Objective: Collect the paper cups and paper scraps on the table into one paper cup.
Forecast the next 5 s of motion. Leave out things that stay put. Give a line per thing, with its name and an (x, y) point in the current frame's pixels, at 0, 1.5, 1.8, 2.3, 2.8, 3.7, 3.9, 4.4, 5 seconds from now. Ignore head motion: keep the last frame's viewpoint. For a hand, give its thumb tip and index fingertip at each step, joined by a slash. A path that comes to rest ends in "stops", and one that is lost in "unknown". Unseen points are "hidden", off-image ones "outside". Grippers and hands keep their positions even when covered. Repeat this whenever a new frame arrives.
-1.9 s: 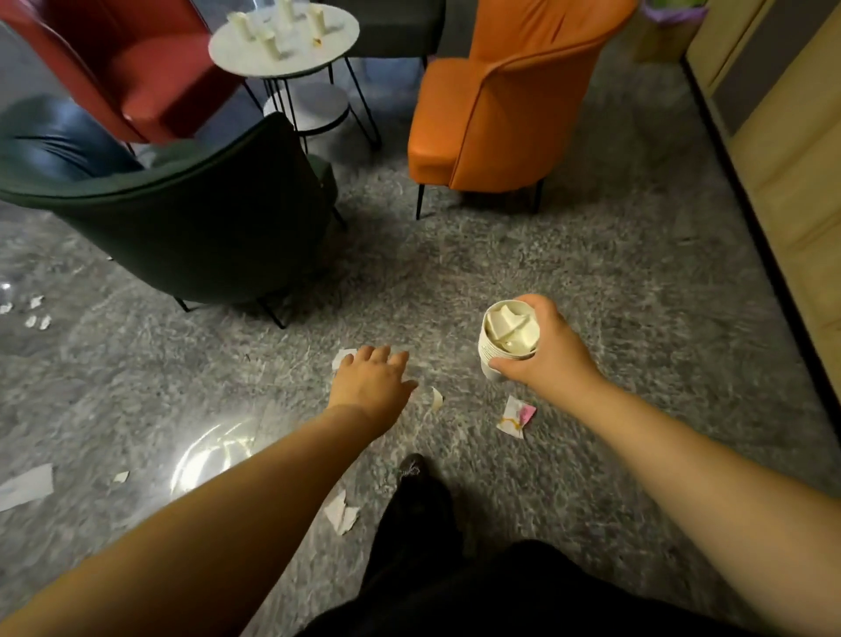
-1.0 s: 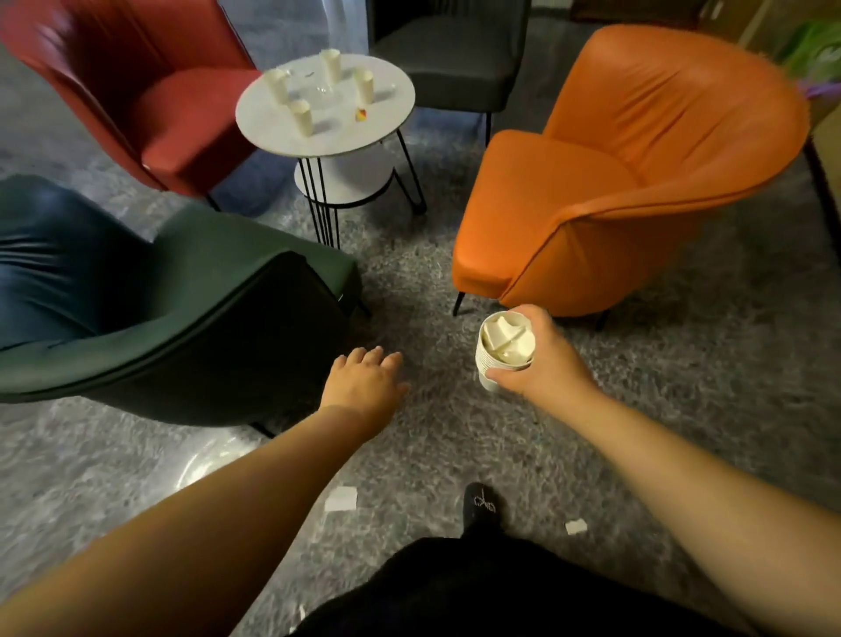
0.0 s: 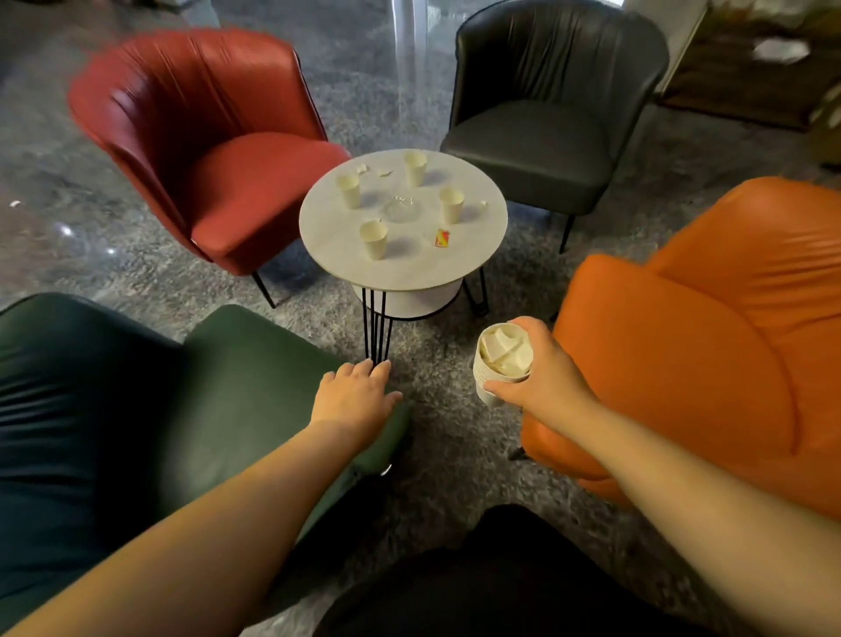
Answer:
tall stack of paper cups filled with scraps: (502, 359) (465, 184) (460, 190) (455, 187) (452, 184) (466, 173) (468, 170) (479, 176) (474, 189)
white paper cup: (374, 239) (374, 239) (385, 239) (345, 158) (355, 187) (418, 162) (420, 165) (451, 175) (431, 186)
left hand: (397, 387)/(385, 354) (393, 238)/(378, 209) (384, 248)/(381, 224) (356, 163)/(333, 139) (361, 194)/(348, 175) (424, 174)/(416, 153) (426, 176)/(418, 156) (457, 187)/(451, 167) (428, 203)/(418, 179)
right hand: (482, 384)/(503, 326) (456, 202)/(462, 169) (450, 206)/(458, 176) (446, 201)/(454, 176) (440, 196)/(452, 175) (451, 188)/(466, 160) (454, 185)/(467, 157) (466, 191)/(477, 165) (462, 199)/(474, 179)

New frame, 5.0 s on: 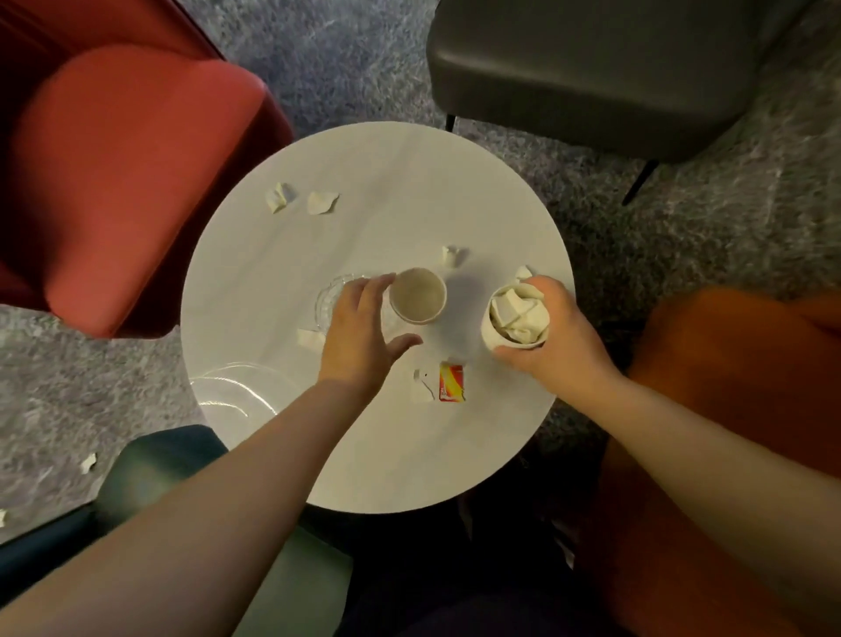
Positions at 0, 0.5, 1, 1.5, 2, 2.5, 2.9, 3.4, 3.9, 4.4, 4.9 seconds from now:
tall stack of paper cups filled with scraps: (516, 318) (516, 319) (512, 321) (512, 323) (510, 323) (492, 317) (485, 311) stops
red and yellow packet: (452, 382) (452, 382) (452, 382) (452, 382) (453, 361) (436, 331) (422, 307) stops
stained paper scrap: (423, 386) (422, 383) (426, 332) (420, 303) (420, 303) hidden hidden hidden hidden hidden hidden
flat white paper scrap: (310, 339) (310, 339) (310, 339) (310, 339) (310, 339) (311, 339) (312, 339) (318, 350) (320, 355) (280, 327) (418, 292)
left hand: (418, 341)/(389, 278) (426, 389)/(410, 370) (415, 320)/(415, 320) (442, 373)/(432, 356) (440, 353)/(443, 351) (343, 294)/(343, 280) (306, 344)/(304, 320) (308, 349)/(301, 335) (320, 352)/(298, 341) (282, 313)/(272, 328) (404, 286)/(402, 278)
right hand: (491, 347)/(516, 286) (491, 356)/(512, 286) (492, 354)/(512, 286) (491, 357)/(514, 287) (487, 358)/(511, 288) (472, 349)/(494, 285) (465, 346)/(487, 280) (465, 349)/(488, 271) (460, 346)/(485, 271) stops

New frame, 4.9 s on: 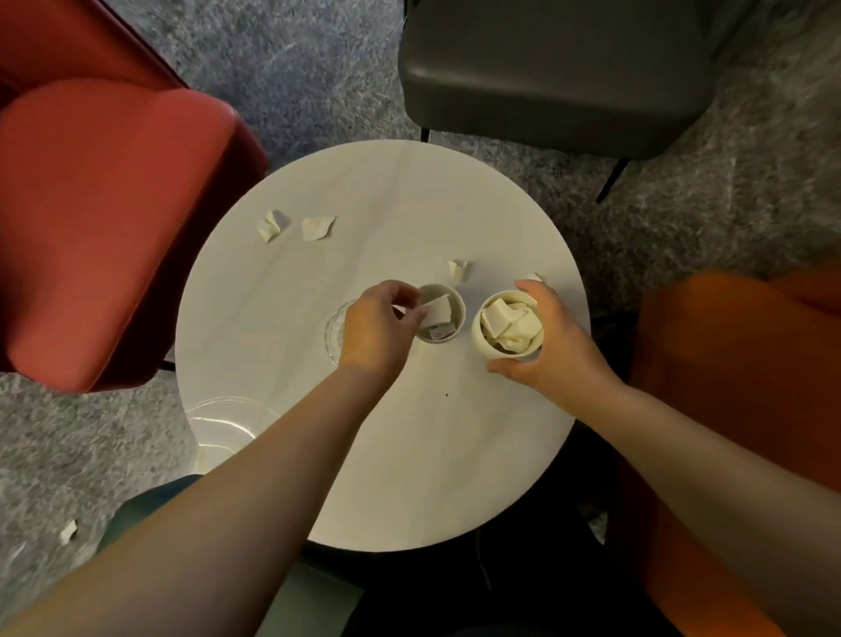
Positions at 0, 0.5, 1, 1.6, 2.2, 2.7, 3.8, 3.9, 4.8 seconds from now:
tall stack of paper cups filled with scraps: (507, 326) (510, 326) (510, 326) (510, 326) (510, 326) (510, 326) (510, 326) (510, 326) (475, 245)
white paper cup: (439, 314) (439, 314) (439, 311) (437, 307) (433, 309) (434, 307) (432, 295) (432, 294) (418, 286)
small white paper scrap: (535, 277) (535, 277) (537, 276) (447, 264) hidden hidden hidden hidden hidden
small crumpled paper scrap: (457, 271) (457, 271) (457, 271) (458, 265) (460, 256) (454, 250) (454, 250) (454, 250) hidden
left hand: (422, 306)/(419, 298) (411, 315)/(402, 295) (419, 300)/(415, 299) (416, 294)/(412, 296) (406, 304)/(409, 297) (408, 301)/(409, 295) (406, 286)/(402, 284) (405, 280)/(401, 282) (396, 272)/(393, 273)
right hand: (485, 366)/(511, 284) (563, 322)/(555, 271) (534, 284)/(532, 276) (447, 273)/(444, 259) (464, 277)/(461, 262) (457, 261)/(445, 247) (439, 258)/(419, 242) (445, 256)/(430, 238) (472, 281)/(457, 211)

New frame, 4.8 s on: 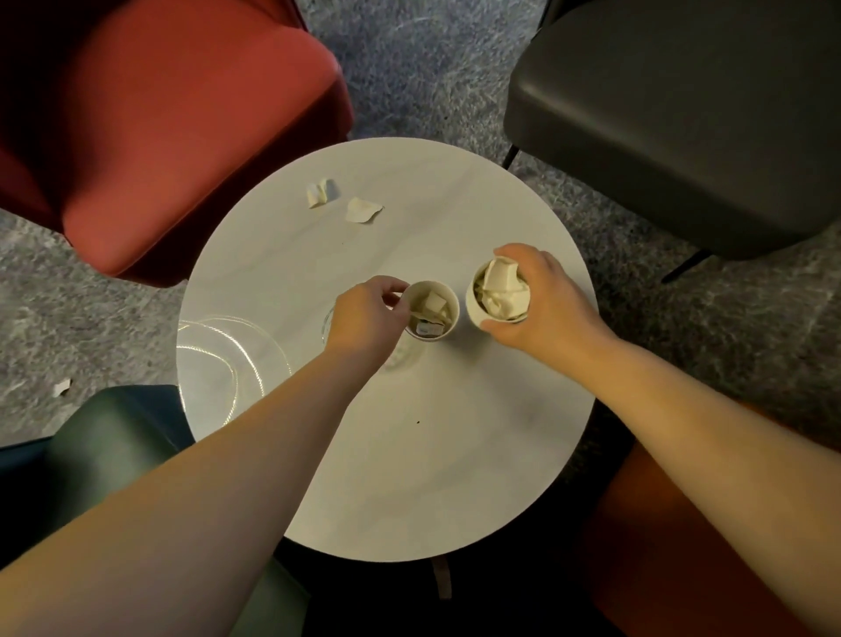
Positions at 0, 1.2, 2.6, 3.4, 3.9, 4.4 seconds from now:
tall stack of paper cups filled with scraps: (499, 293) (446, 239) (445, 241) (455, 260) (472, 274) (513, 286)
white paper cup: (428, 310) (380, 248) (380, 248) (387, 249) (372, 259) (345, 305)
folded white paper scrap: (318, 193) (318, 194) (384, 241) hidden hidden hidden
flat white paper scrap: (363, 210) (363, 210) (344, 206) (387, 250) hidden hidden
left hand: (413, 288)/(411, 287) (320, 198)/(318, 188) (334, 209)/(345, 204) (403, 291)/(389, 209) (394, 290)/(369, 217) (377, 336)/(332, 253)
right hand: (482, 326)/(496, 252) (421, 269)/(445, 197) (424, 272)/(442, 199) (437, 297)/(455, 217) (456, 308)/(476, 235) (493, 331)/(517, 227)

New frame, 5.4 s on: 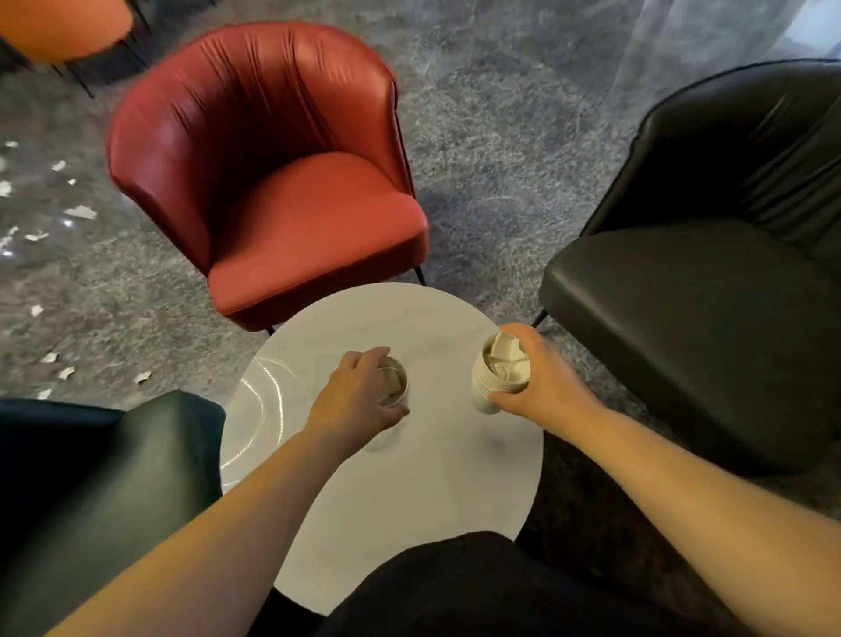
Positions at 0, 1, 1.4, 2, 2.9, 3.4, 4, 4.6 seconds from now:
tall stack of paper cups filled with scraps: (501, 369) (587, 349) (635, 239) (656, 151) (508, 28) outside outside outside
white paper cup: (390, 381) (480, 362) (549, 256) (569, 178) (451, 40) outside outside outside
left hand: (411, 409)/(386, 346) (502, 388)/(460, 322) (569, 279)/(526, 234) (587, 196)/(544, 165) (464, 57)/(439, 35) (457, 9)/outside outside outside
right hand: (489, 399)/(496, 334) (571, 375)/(588, 308) (629, 264)/(630, 204) (651, 174)/(651, 121) (502, 46)/(509, 4) outside outside outside

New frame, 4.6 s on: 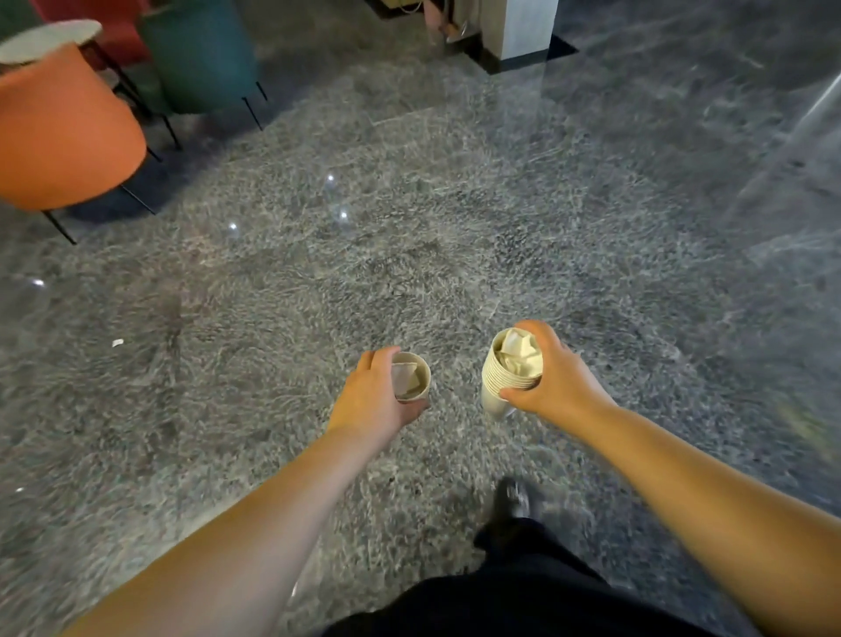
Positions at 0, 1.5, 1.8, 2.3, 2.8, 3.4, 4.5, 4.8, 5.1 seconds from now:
tall stack of paper cups filled with scraps: (511, 366) (405, 54) (407, 13) outside outside outside outside outside outside
white paper cup: (409, 377) (359, 69) (363, 28) (353, 4) outside outside outside stops
left hand: (431, 399)/(396, 345) (369, 74)/(353, 59) (372, 32)/(357, 19) (360, 7)/outside outside outside outside stops
right hand: (501, 393)/(515, 326) (401, 65)/(407, 36) (403, 21)/outside outside outside outside outside outside outside

